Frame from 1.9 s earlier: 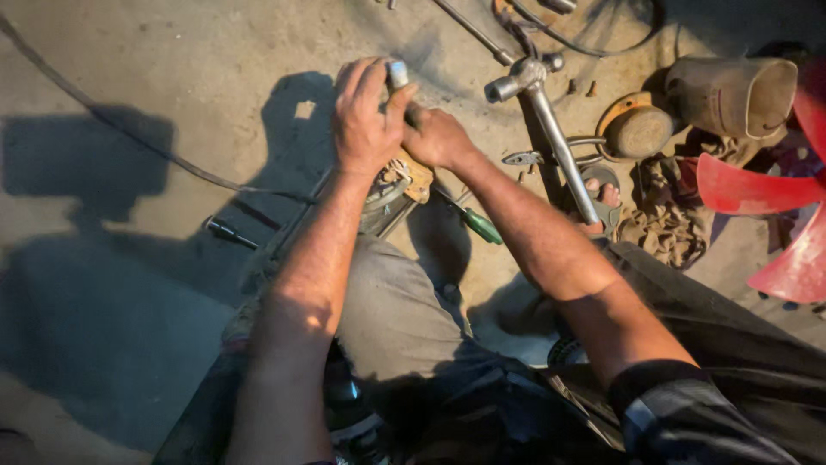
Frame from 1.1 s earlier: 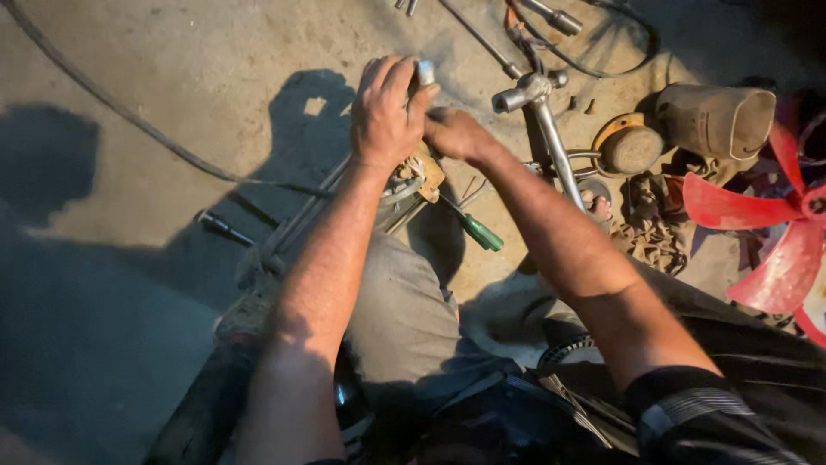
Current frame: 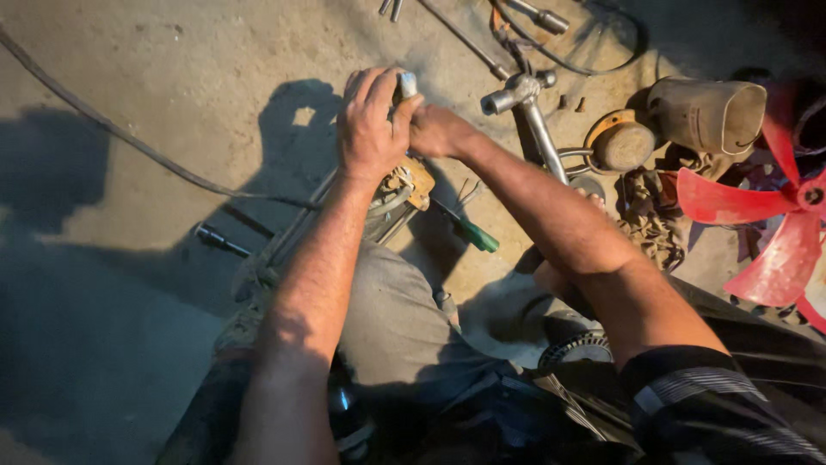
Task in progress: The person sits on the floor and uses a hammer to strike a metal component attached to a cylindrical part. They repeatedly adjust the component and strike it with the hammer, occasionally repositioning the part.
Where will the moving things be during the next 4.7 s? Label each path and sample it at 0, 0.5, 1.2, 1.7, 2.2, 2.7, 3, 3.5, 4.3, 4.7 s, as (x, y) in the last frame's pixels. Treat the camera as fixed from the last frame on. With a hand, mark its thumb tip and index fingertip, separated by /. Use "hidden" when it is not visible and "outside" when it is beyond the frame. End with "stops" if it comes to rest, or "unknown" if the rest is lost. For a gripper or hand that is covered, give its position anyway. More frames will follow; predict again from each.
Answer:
ball-peen hammer with steel handle: (538, 129) (538, 129) (538, 129) (538, 129) (538, 129) (544, 127) (543, 127) (543, 157) (547, 166) (574, 135)
steel chisel: (407, 87) (409, 84) (413, 83) (410, 83) (409, 85) (422, 103) (423, 109) (429, 142) (446, 165) (427, 111)
left hand: (420, 93)/(402, 72) (420, 96)/(404, 72) (420, 93)/(404, 70) (422, 91)/(405, 68) (423, 97)/(403, 74) (434, 122)/(426, 104) (432, 130)/(424, 111) (435, 153)/(436, 129) (443, 171)/(445, 152) (439, 132)/(423, 113)
right hand: (401, 135)/(404, 127) (401, 138)/(409, 135) (405, 138)/(410, 136) (423, 109)/(434, 134) (419, 158)/(410, 133) (527, 156)/(552, 138) (540, 156)/(555, 146) (536, 170)/(557, 167) (579, 204)/(592, 183) (586, 186)/(596, 165)

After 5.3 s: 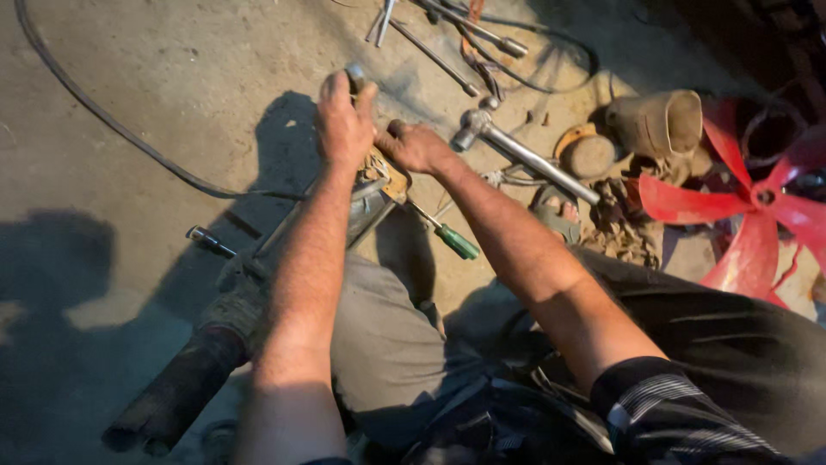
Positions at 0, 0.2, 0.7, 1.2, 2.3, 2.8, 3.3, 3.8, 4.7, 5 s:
steel cylindrical pump with rusty ends and black hose: (303, 239) (299, 237) (292, 234) (285, 248) (329, 229) (321, 227) (311, 232) (308, 236) (307, 261) (307, 261)
steel chisel: (356, 78) (361, 81) (364, 80) (367, 81) (458, 101) (475, 109) (495, 118) (518, 128) (326, 142) (362, 132)
left hand: (374, 86)/(350, 75) (378, 88)/(357, 82) (380, 89)/(358, 82) (382, 89)/(363, 82) (457, 112)/(446, 98) (494, 58)/(477, 37) (499, 77)/(474, 55) (507, 139)/(506, 130) (346, 141)/(329, 136) (378, 137)/(353, 125)
right hand: (376, 137)/(395, 138) (377, 145)/(377, 133) (382, 125)/(394, 141) (380, 142)/(388, 148) (429, 97)/(426, 92) (433, 83)/(431, 75) (413, 80)/(411, 69) (405, 93)/(396, 90) (523, 152)/(508, 142) (598, 236)/(582, 220)

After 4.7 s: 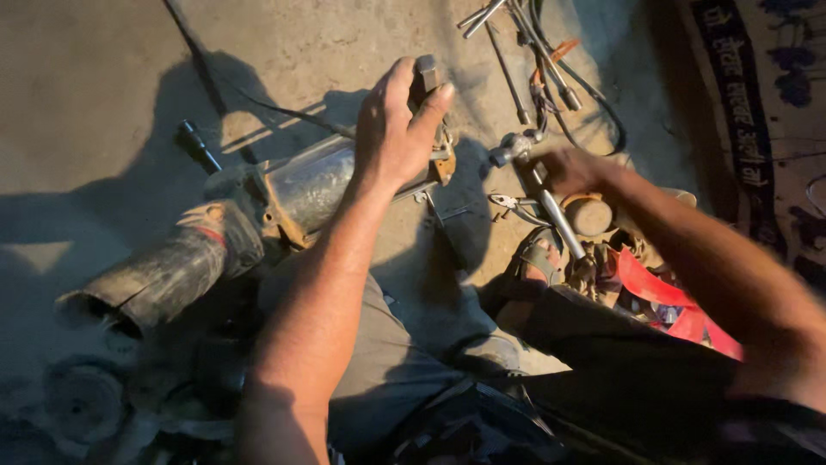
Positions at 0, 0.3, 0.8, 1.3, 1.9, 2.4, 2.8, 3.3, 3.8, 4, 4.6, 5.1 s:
steel cylindrical pump with rusty ends and black hose: (299, 191) (299, 191) (299, 191) (299, 191) (299, 191) (299, 191) (299, 191) (299, 191) (299, 191) (299, 191) (299, 191) (279, 185)
steel chisel: (426, 78) (445, 92) (456, 91) (446, 93) (479, 90) (442, 125) (418, 117) (374, 143) (489, 246) (486, 235) hidden hidden
left hand: (453, 88)/(427, 74) (462, 105)/(436, 80) (466, 105)/(444, 96) (458, 101)/(436, 91) (496, 100)/(470, 81) (457, 132)/(435, 120) (420, 81)/(408, 94) (365, 108)/(362, 126) (500, 249)/(485, 244) (490, 247)/(476, 234) (373, 128)/(363, 118) (343, 119)/(344, 107)
right hand: (534, 192)/(522, 177) (560, 290)/(550, 272) (550, 323)/(544, 303) (547, 331)/(541, 310) (540, 324)/(532, 297) (533, 344)/(527, 312) (512, 349)/(508, 318) (481, 312)/(475, 286) (483, 272)/(481, 253) (487, 251)/(482, 239) (490, 212)/(497, 199) (431, 122)/(430, 108)

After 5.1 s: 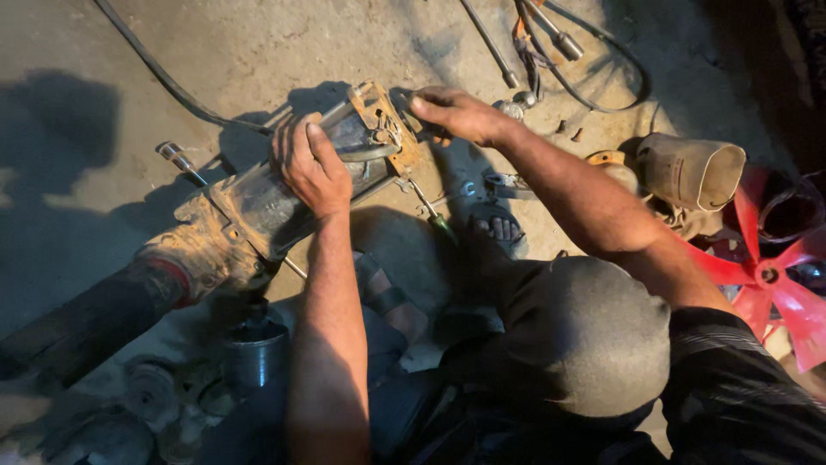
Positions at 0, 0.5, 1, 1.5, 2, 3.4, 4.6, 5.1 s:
steel cylindrical pump with rusty ends and black hose: (274, 200) (274, 197) (281, 192) (277, 188) (321, 175) (293, 191) (280, 191) (280, 194)
steel chisel: hidden (275, 118) hidden hidden hidden hidden (236, 152) (236, 152)
round rusty orange end cap: (612, 172) (612, 172) (612, 172) (612, 172) (612, 172) (601, 197) (395, 111) (394, 109)
left hand: (314, 127)/(317, 116) (312, 124)/(313, 113) (310, 120)/(310, 112) (317, 125)/(316, 119) (333, 128)/(331, 120) (339, 151)/(327, 128) (367, 161)/(339, 137) (382, 169)/(339, 129)
right hand: (412, 109)/(416, 95) (413, 125)/(408, 98) (531, 184)/(544, 170) (554, 194)/(562, 179) (548, 219)/(572, 206) (673, 200)/(636, 170) (409, 92)/(414, 78) (404, 80)/(401, 92)

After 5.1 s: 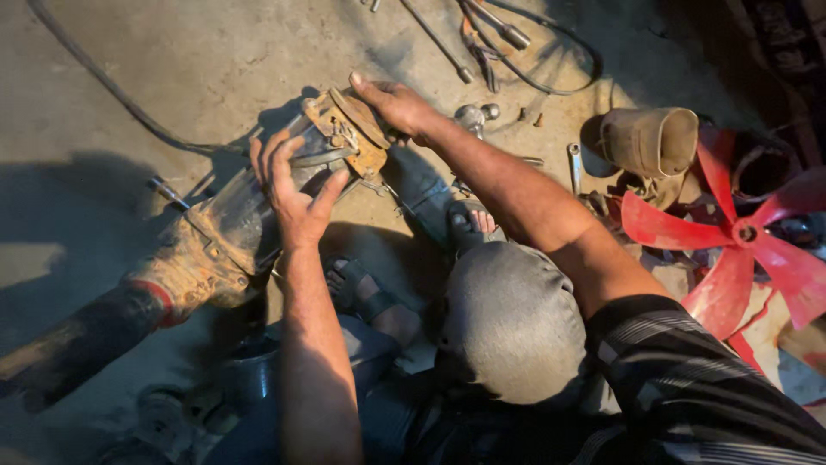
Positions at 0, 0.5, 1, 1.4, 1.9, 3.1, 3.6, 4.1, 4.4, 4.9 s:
steel cylindrical pump with rusty ends and black hose: (252, 213) (261, 210) (264, 205) (265, 208) (261, 204) (260, 197) (262, 201) (258, 210) (259, 208) (258, 219)
round rusty orange end cap: (361, 119) (371, 128) (371, 120) (371, 121) (373, 120) (379, 103) (365, 126) (361, 134) (363, 131) (430, 113)
small rusty bolt: (521, 114) (521, 114) (477, 111) (438, 109) (384, 106) hidden hidden hidden hidden hidden
left hand: (347, 176)/(300, 144) (382, 149)/(359, 106) (381, 161)/(362, 112) (380, 160)/(363, 108) (383, 157)/(362, 112) (373, 164)/(317, 73) (366, 170)/(312, 81) (366, 174)/(323, 90) (365, 172)/(322, 92) (359, 176)/(326, 113)
right hand: (360, 88)/(362, 101) (371, 103)/(375, 124) (487, 118)/(497, 109) (515, 127)/(518, 119) (392, 110)/(385, 103) (392, 90)/(383, 85) (382, 116)/(372, 111) (368, 113)/(362, 111) (368, 105)/(361, 102) (429, 117)/(431, 109)

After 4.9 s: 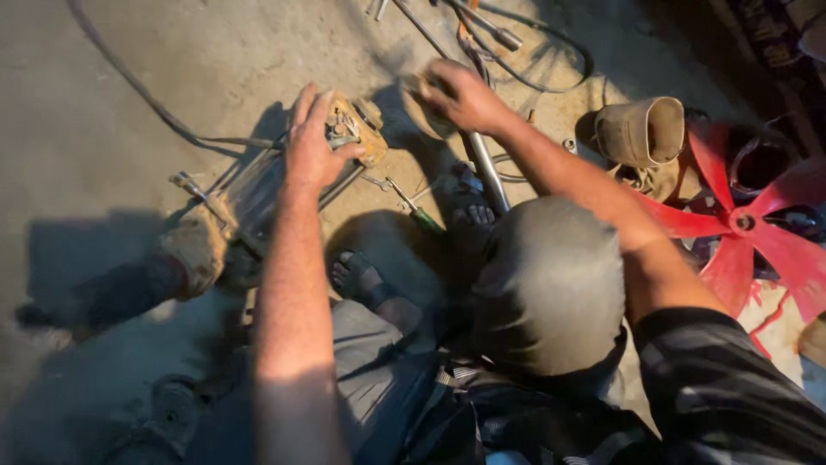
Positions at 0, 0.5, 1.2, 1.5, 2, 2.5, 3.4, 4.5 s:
steel cylindrical pump with rusty ends and black hose: (265, 194) (308, 209) (332, 171) (314, 178) (267, 147) (271, 140) (289, 150) (229, 140)
round rusty orange end cap: (426, 106) (524, 115) (538, 93) stops
left hand: (360, 154)/(328, 91) (339, 203)/(316, 139) (180, 177)/(130, 130) (157, 186)/(117, 155) (84, 203)/(57, 198) (68, 205)/(49, 202) (67, 165)/(56, 177) outside
right hand: (425, 94)/(426, 87) (530, 134)/(522, 116) (586, 127)/(592, 109) (493, 88)/(498, 78) (462, 62)/(468, 52) (375, 31)/(369, 46) (392, 56)/(404, 68) (351, 73)/(366, 94)

